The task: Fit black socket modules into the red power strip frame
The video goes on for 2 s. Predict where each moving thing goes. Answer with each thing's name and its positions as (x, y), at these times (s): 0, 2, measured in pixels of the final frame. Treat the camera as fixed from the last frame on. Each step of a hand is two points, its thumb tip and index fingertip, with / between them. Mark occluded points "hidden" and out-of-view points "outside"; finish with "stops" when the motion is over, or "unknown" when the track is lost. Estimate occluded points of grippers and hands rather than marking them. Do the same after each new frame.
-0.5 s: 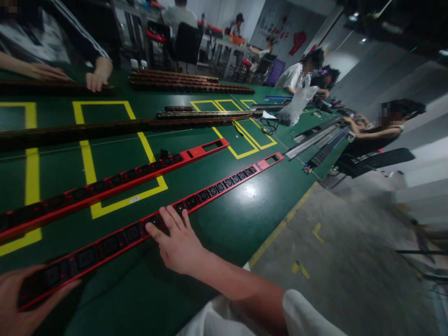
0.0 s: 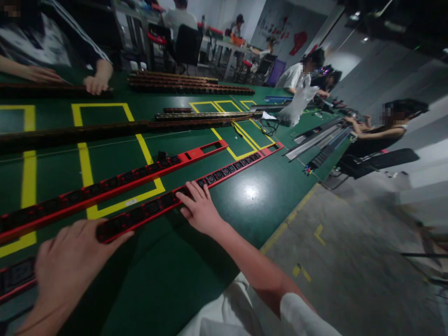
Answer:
half-filled red power strip frame: (130, 220) (135, 213)
left hand: (133, 225)/(117, 224) (120, 224)/(105, 216)
right hand: (183, 209)/(177, 194) (199, 193)/(197, 181)

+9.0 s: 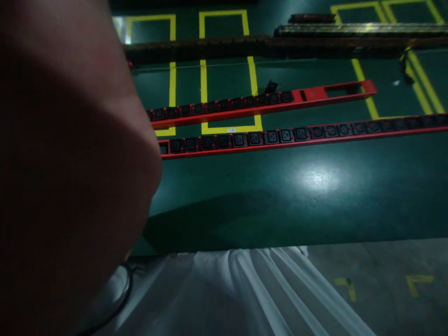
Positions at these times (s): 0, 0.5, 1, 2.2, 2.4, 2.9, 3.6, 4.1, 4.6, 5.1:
half-filled red power strip frame: (234, 141) (234, 141) (235, 148) (236, 152) (236, 153) (236, 154) (237, 153) (238, 154) (233, 154) (238, 152)

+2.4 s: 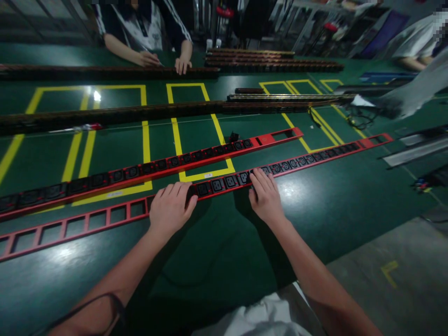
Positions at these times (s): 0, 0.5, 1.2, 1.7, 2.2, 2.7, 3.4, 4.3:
half-filled red power strip frame: (212, 187) (212, 188) (213, 187) (214, 187) (209, 188) (213, 186) (216, 185) (222, 185)
right hand: (252, 189)/(249, 175) (243, 191)/(238, 174) (242, 190)/(238, 174) (244, 194)/(233, 183) (242, 196)/(233, 184) (238, 198)/(230, 183) (228, 199)/(221, 184) (212, 204)/(204, 188)

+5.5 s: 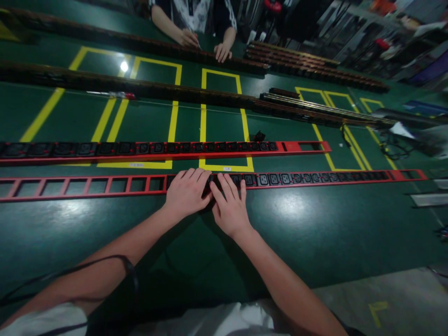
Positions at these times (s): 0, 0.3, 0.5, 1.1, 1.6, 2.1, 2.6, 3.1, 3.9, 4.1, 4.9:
left hand: (211, 186)/(210, 173) (210, 187)/(210, 173) (204, 187)/(203, 173) (194, 186)/(195, 172) (192, 187)/(195, 173) (173, 184)/(183, 172) (171, 180)/(184, 173) (173, 179)/(185, 176) (176, 179)/(187, 176) (176, 178)/(187, 176) (177, 178)/(191, 173)
right hand: (218, 201)/(210, 183) (217, 201)/(209, 183) (217, 201)/(210, 182) (202, 203)/(195, 182) (203, 202)/(194, 183) (203, 203)/(194, 183) (187, 207)/(178, 185) unknown

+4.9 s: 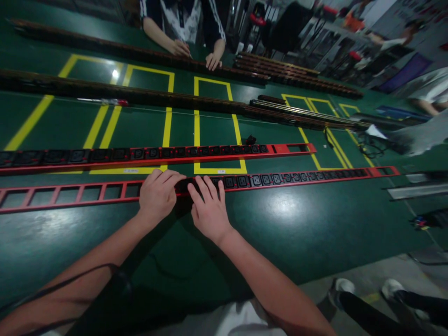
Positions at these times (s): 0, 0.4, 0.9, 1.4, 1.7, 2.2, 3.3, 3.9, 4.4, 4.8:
red power strip frame full of sockets: (124, 156) (124, 156) (124, 156) (124, 156) (124, 156) (124, 156) (124, 156) (70, 159) (36, 168) (39, 212)
left hand: (172, 183)/(186, 178) (172, 184)/(185, 178) (172, 183)/(185, 178) (172, 183)/(185, 180) (172, 184)/(185, 181) (177, 183)/(186, 181) (194, 191)/(191, 178) (138, 166)/(129, 144) (114, 172)/(108, 153) (101, 218)/(99, 193)
right hand: (195, 205)/(189, 186) (194, 205)/(188, 186) (194, 205)/(188, 186) (194, 205)/(188, 187) (195, 205)/(189, 186) (211, 192)/(209, 174) (236, 176)/(239, 171) (219, 161)/(217, 147) (225, 165)/(226, 149) (237, 211)/(239, 191)

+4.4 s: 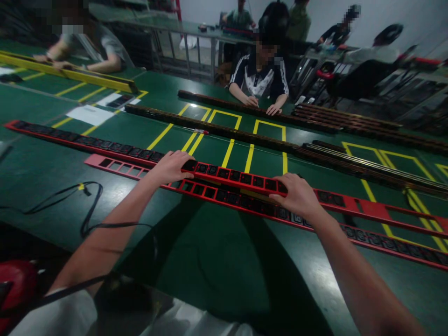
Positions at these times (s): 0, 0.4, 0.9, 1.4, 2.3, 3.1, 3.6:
half-filled red power strip frame: (242, 201) (242, 201) (242, 201) (242, 201) (242, 201) (273, 209) (256, 193)
red power strip frame full of sockets: (168, 162) (166, 185) (168, 220) (174, 215) (189, 199) (200, 207) (200, 207)
left hand: (192, 175)/(193, 163) (180, 201)/(184, 185) (180, 239)/(185, 220) (192, 235)/(195, 216) (204, 212)/(205, 199) (230, 201)/(232, 192) (209, 180)/(209, 173)
right hand: (269, 194)/(273, 181) (274, 236)/(279, 219) (287, 296)/(289, 272) (285, 275)/(286, 257) (282, 237)/(285, 222) (320, 213)/(320, 206) (309, 219)/(310, 206)

